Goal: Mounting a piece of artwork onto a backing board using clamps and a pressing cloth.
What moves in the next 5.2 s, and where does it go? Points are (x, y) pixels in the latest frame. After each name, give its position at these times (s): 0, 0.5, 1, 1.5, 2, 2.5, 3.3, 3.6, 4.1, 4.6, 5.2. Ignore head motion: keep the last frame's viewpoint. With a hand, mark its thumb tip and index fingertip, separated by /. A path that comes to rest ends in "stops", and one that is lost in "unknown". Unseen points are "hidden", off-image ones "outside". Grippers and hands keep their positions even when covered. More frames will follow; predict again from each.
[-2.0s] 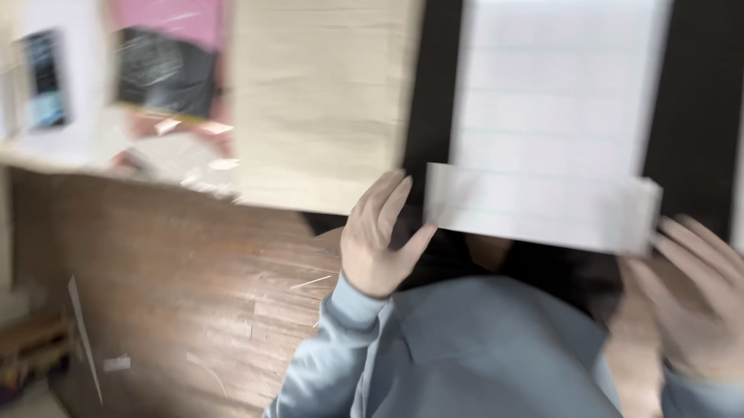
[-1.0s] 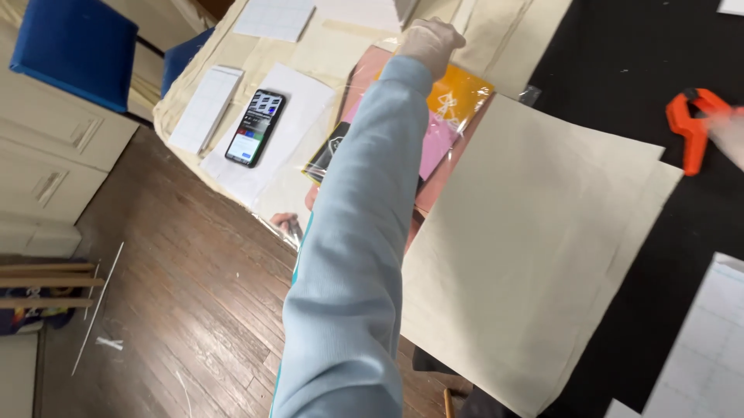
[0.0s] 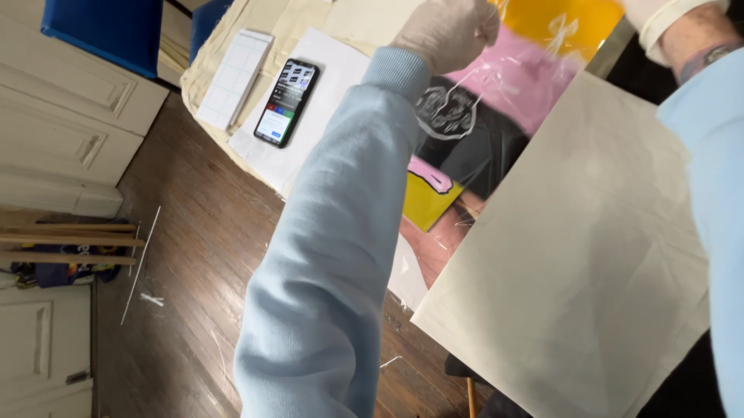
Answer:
pink, orange and black duck art print: (511, 81) (512, 159) outside outside outside outside outside outside outside outside outside

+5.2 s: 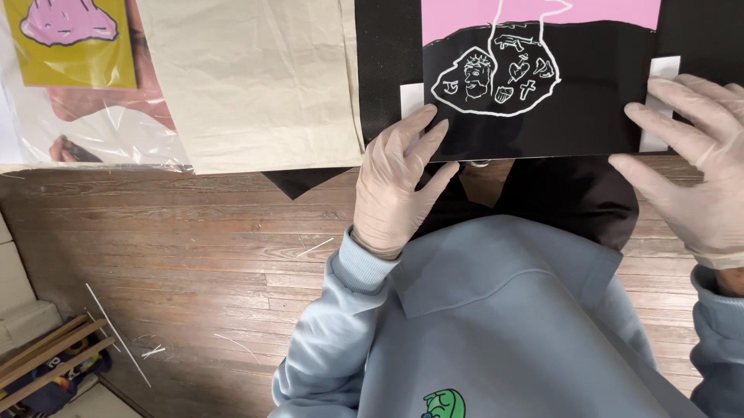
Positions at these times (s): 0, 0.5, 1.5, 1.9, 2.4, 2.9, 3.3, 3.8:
pink, orange and black duck art print: (537, 49) (537, 49) (540, 64) (532, 71) (534, 92) (536, 91) (534, 89) (535, 48)
left hand: (453, 165)/(443, 120) (457, 168)/(449, 123) (456, 168)/(450, 123) (445, 168)/(441, 125) (439, 171)/(442, 128) (448, 172)/(445, 127) stops
right hand: (618, 162)/(638, 122) (612, 166)/(633, 121) (619, 158)/(622, 139) (613, 158)/(612, 144) (613, 159)/(615, 149) (616, 159)/(617, 145) (614, 163)/(614, 143) (620, 163)/(628, 143)

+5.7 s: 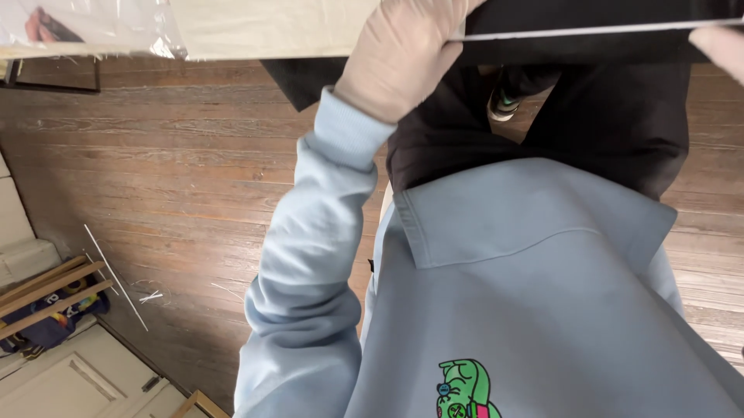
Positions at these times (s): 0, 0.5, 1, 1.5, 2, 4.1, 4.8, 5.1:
pink, orange and black duck art print: (581, 12) (569, 25) outside outside outside outside stops
plain white paper strip: hidden hidden hidden hidden hidden (671, 54) (577, 22) (577, 20)
left hand: (454, 35)/outside (458, 26)/(461, 11) (457, 21)/outside outside (527, 32)/outside outside outside outside

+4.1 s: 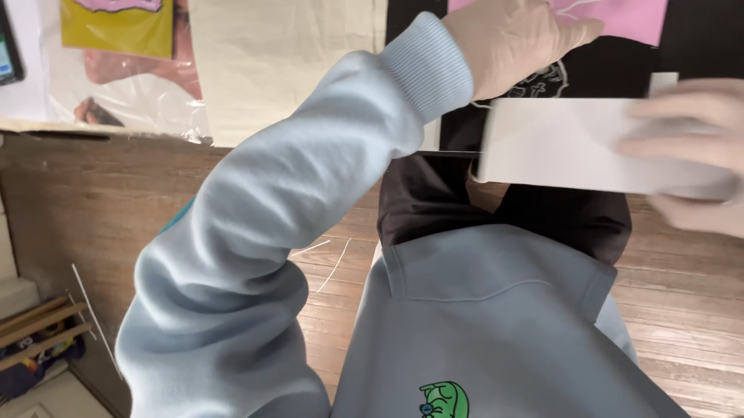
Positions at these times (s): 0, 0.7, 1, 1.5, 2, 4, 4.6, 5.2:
plain white paper strip: (599, 145) (523, 118) (522, 117) (527, 126) (536, 122) (550, 92) stops
orange spring clamp: hidden hidden hidden hidden hidden hidden outside (593, 202)
left hand: (513, 29)/(593, 7) (544, 52)/(565, 41) (537, 61)/(551, 56) (517, 87)/(514, 74) (521, 155)/(506, 70) (512, 137)/(526, 60) (502, 109)/(536, 64) (501, 94)/(541, 64)
right hand: (636, 177)/(603, 140) (577, 154)/(549, 117) (575, 154)/(550, 122) (575, 155)/(553, 123) (584, 163)/(561, 123) unknown

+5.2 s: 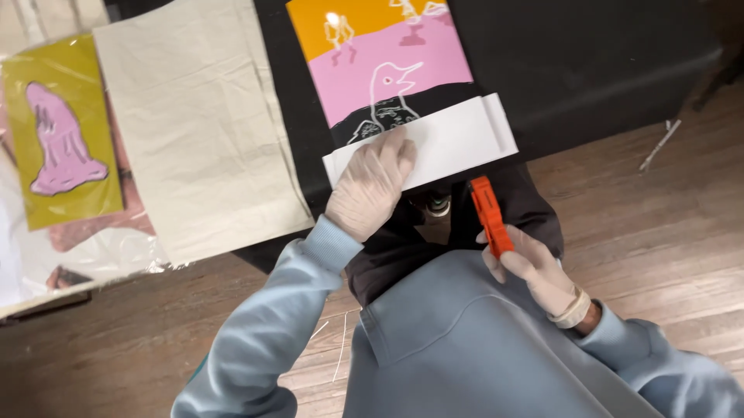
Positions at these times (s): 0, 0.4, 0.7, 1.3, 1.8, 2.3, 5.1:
orange spring clamp: (491, 217) (486, 205) (484, 202) (482, 179) (484, 173) (487, 168) (477, 196)
left hand: (385, 163)/(402, 136) (389, 164)/(404, 137) (387, 162)/(407, 138) (391, 164)/(410, 139) (392, 160)/(409, 135) (398, 182)/(412, 135) (388, 180)/(399, 146)
right hand: (501, 255)/(479, 242) (495, 247)/(478, 231) (493, 245)/(475, 229) (491, 221)/(474, 209) (494, 218)/(475, 206) (498, 218)/(474, 200) unknown

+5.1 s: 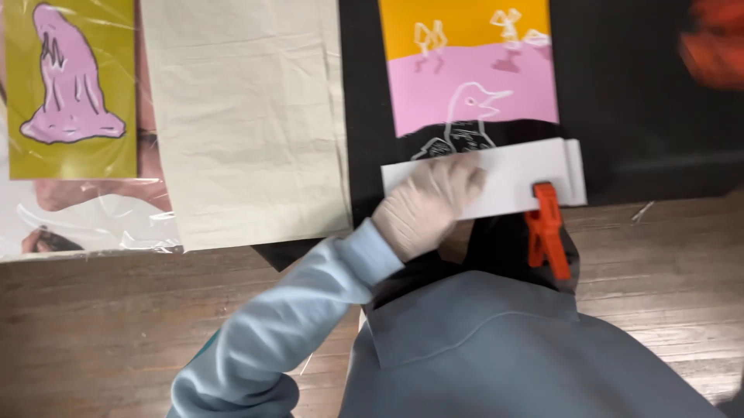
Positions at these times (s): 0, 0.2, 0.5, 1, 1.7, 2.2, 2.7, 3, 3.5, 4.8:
orange spring clamp: hidden hidden (578, 325) (571, 325) (573, 350) (475, 264) (466, 237) (462, 227) (460, 247) hidden
left hand: (453, 196)/(476, 164) (453, 217)/(482, 166) (449, 194)/(478, 166) (453, 185)/(476, 169) (474, 205)/(484, 166) (460, 189)/(494, 174) (450, 182)/(493, 170) (453, 173)/(498, 167) (458, 186)/(485, 171) (560, 90)/(556, 37)

